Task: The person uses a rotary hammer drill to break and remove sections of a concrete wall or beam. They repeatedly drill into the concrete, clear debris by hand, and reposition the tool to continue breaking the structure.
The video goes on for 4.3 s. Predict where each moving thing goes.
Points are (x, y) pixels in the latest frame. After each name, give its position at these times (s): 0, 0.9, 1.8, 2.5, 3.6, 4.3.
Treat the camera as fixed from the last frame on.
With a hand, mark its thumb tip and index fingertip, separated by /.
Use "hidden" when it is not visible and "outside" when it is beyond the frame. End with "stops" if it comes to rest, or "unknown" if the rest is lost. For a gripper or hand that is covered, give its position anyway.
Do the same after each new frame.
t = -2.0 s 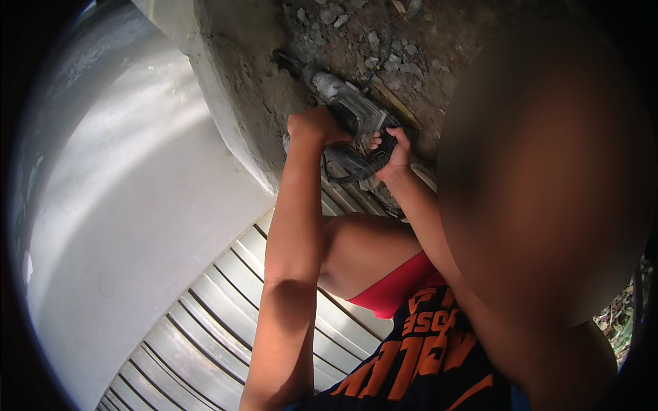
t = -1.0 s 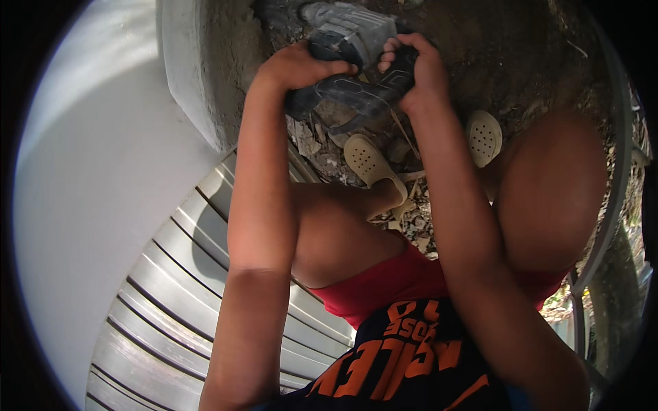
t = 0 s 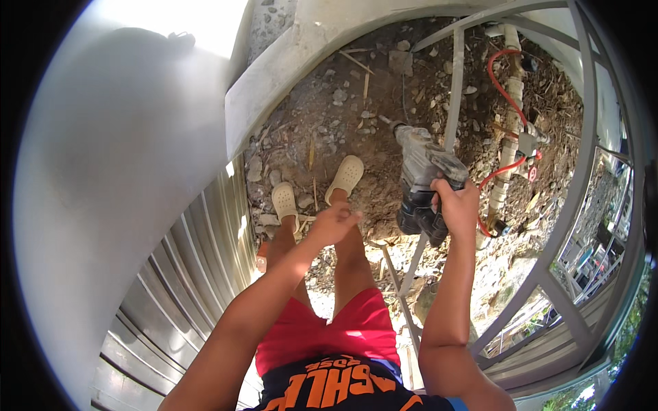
gray and black rotary hammer drill: (425, 173) hidden outside outside outside outside

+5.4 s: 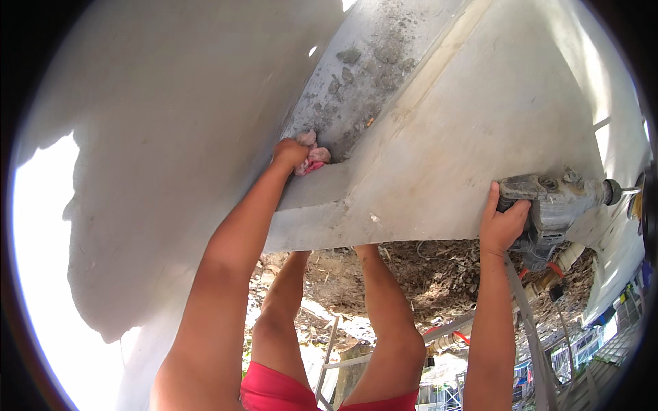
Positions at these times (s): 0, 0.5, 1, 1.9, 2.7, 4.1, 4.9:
gray and black rotary hammer drill: (548, 203) (540, 199) (543, 202) (528, 194) (591, 248) hidden hidden
dusty pink cloth: (311, 153) (435, 13) (320, 81) (336, 65) (336, 65) hidden hidden
left hand: (308, 145)/(299, 148) (410, 2)/outside (297, 92)/(300, 95) (340, 147)/(334, 154) (358, 175)/(336, 172) unknown
right hand: (492, 184)/(513, 196) (484, 178)/(507, 189) (483, 178)/(510, 184) (475, 176)/(499, 185) (547, 229)/(561, 237) unknown

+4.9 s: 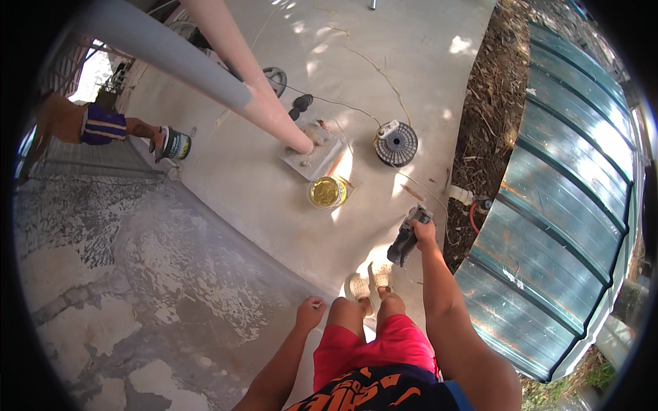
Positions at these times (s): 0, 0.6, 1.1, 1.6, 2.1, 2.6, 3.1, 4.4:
gray and black rotary hammer drill: (409, 232) (438, 155) (442, 149) (443, 148) (442, 143) (442, 140) (444, 141) (430, 147)
cream power cord with plug: (416, 182) (416, 182) (416, 182) (416, 182) (416, 182) (416, 182) (433, 142) (382, 116)
left hand: (325, 303)/(321, 299) (402, 99)/(400, 101) (402, 107)/(399, 102) (410, 109)/(405, 105) (411, 110)/(406, 106) (410, 110)/(405, 110) (401, 109)/(398, 109) (376, 106)/(376, 110)
right hand: (411, 222)/(415, 219) (443, 156)/(445, 161) (444, 152)/(446, 156) (444, 149)/(445, 154) (444, 142)/(446, 147) (443, 140)/(444, 145) (446, 140)/(447, 145) (431, 146)/(433, 152)

